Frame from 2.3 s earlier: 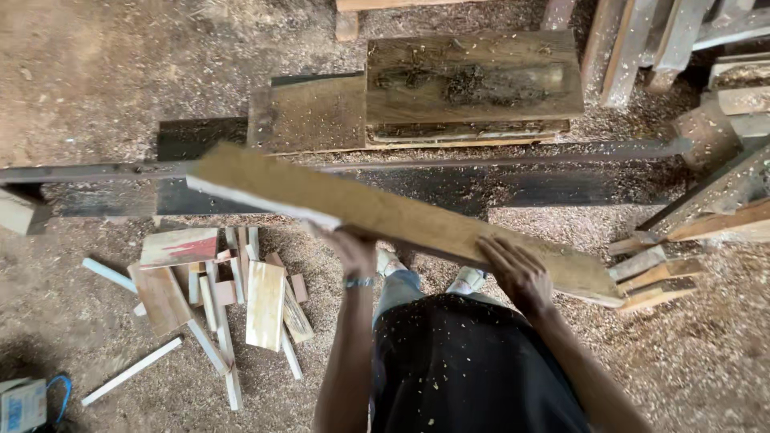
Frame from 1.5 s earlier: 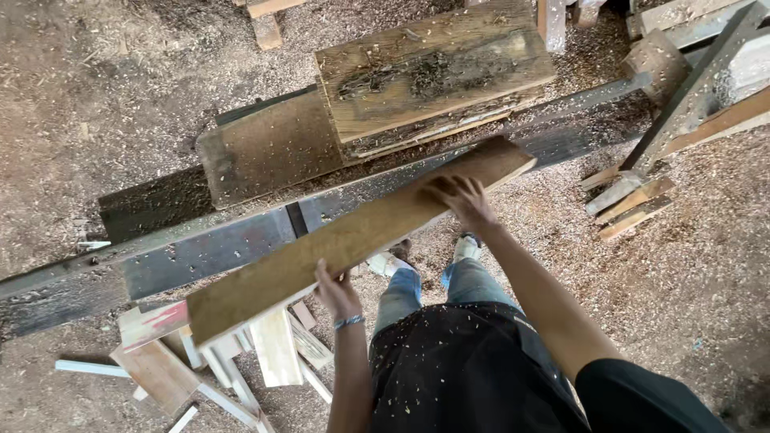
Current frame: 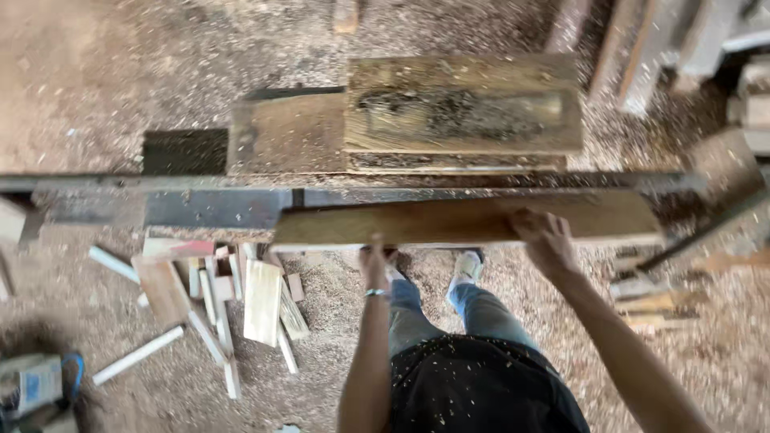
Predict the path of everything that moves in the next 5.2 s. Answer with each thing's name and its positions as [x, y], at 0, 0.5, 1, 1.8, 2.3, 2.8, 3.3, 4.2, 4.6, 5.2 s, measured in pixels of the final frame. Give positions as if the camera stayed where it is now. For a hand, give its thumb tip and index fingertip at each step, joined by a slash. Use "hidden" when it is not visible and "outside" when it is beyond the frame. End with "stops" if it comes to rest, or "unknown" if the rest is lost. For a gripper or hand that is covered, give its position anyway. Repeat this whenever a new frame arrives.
long wooden plank: [467, 223] [468, 210] [454, 197] [452, 210] [451, 219] [439, 214] [432, 215] [417, 218] [407, 220] [396, 217]
left hand: [377, 233]/[375, 235] [409, 213]/[409, 231] [421, 199]/[363, 190] [408, 199]/[364, 202] [377, 205]/[356, 212] [369, 204]/[348, 213] [362, 204]/[342, 213] [352, 205]/[332, 212] [346, 206]/[327, 211] [337, 204]/[317, 210]
right hand: [532, 231]/[510, 217] [541, 233]/[525, 197] [528, 208]/[540, 171] [548, 185]/[576, 173] [575, 192]/[595, 183] [582, 201]/[601, 195] [597, 218]/[606, 205] [583, 216]/[608, 215] [576, 218]/[600, 221] [544, 227]/[544, 208]

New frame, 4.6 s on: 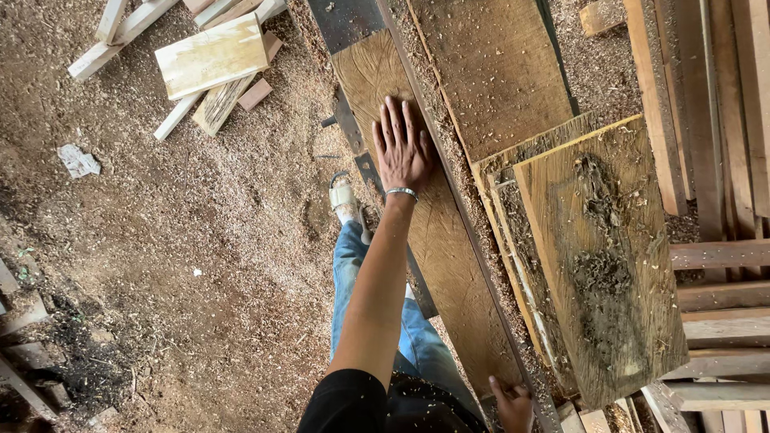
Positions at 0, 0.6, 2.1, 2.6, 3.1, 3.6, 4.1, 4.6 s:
long wooden plank: [427, 210] [426, 196] [410, 149] [402, 135] [399, 128] [397, 126] [396, 119] [390, 112]
left hand: [424, 131]/[404, 102] [419, 113]/[399, 85] [396, 59]/[377, 30] [386, 43]/[372, 13] [380, 43]/[371, 10] [375, 50]/[370, 15] [368, 54]/[370, 16] [368, 40]/[367, 6]
right hand: [489, 372]/[493, 389] [473, 352]/[487, 338] [427, 295]/[452, 260] [419, 285]/[446, 248] [415, 278]/[443, 240] [413, 272]/[441, 234] [399, 228]/[424, 193] [389, 201]/[405, 165]

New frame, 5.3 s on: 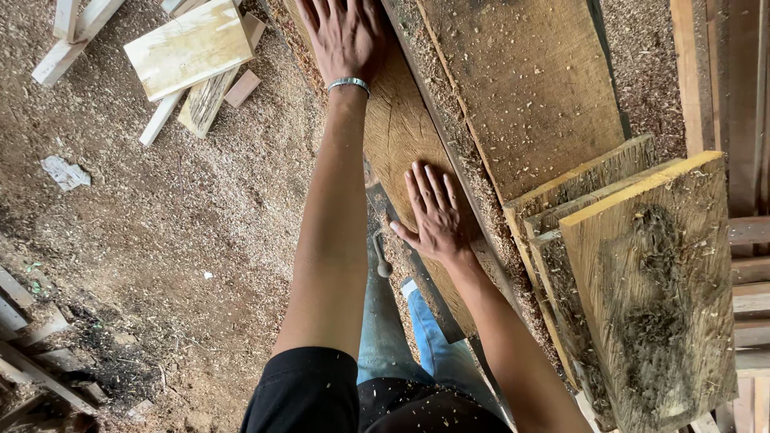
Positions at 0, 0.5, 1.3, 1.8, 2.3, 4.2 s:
long wooden plank: [392, 117] [389, 111] [383, 98] [383, 106] [371, 95] [369, 59]
left hand: [326, 37]/outside [321, 43]/outside [340, 24]/outside [392, 145]/[348, 41] [389, 124]/[334, 24] unknown
right hand: [396, 224]/[412, 174] [390, 220]/[409, 167] [411, 226]/[416, 192] [406, 223]/[413, 187] [400, 212]/[408, 176] [383, 160]/[388, 121]

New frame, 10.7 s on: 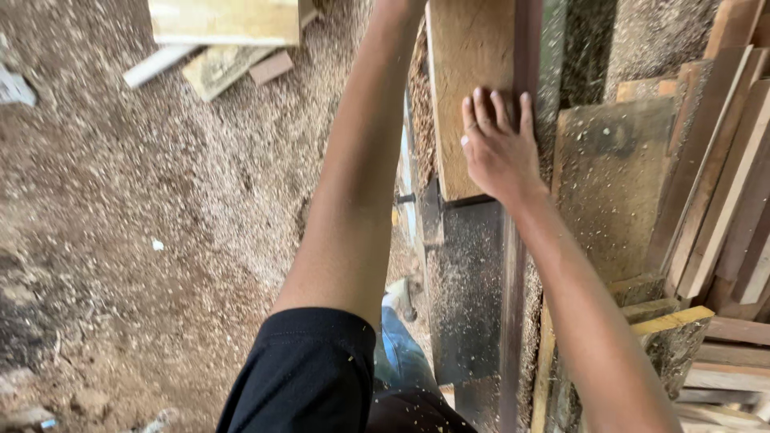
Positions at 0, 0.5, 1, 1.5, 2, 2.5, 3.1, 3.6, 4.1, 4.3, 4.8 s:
long wooden plank: [472, 30] outside outside [395, 11] [462, 320] [362, 419] outside outside outside outside [435, 419]
right hand: [459, 137]/[463, 98] [466, 274]/[478, 247] [456, 416]/[458, 403] [380, 397]/[429, 361] outside outside outside unknown

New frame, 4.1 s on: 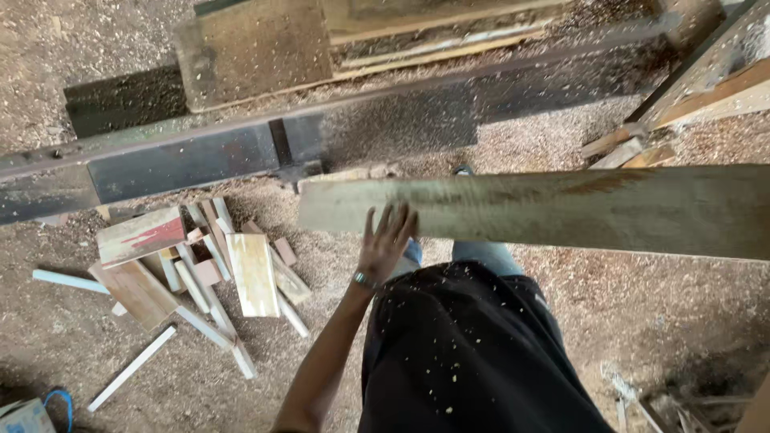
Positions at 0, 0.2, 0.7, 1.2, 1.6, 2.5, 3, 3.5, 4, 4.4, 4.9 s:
long wooden plank: [541, 210] [529, 201] [525, 121] [515, 108] [497, 113] [491, 112] [487, 117] [487, 117] [484, 119] stops
left hand: [409, 234]/[412, 213] [425, 224]/[429, 209] [442, 154]/[466, 123] [451, 113]/[396, 115] [452, 113]/[390, 119] [449, 116]/[385, 122] [425, 123]/[360, 129] [423, 123]/[358, 127] [421, 122]/[356, 126] stops
right hand: [742, 215]/[745, 225] [741, 170]/[740, 183] [697, 80]/[702, 92] [659, 67]/[705, 57] [640, 67]/[667, 80] [628, 75]/[669, 78] [627, 81]/[664, 82] [633, 80]/[660, 89] [623, 89]/[665, 90] [619, 92]/[663, 93] [613, 88]/[661, 84]

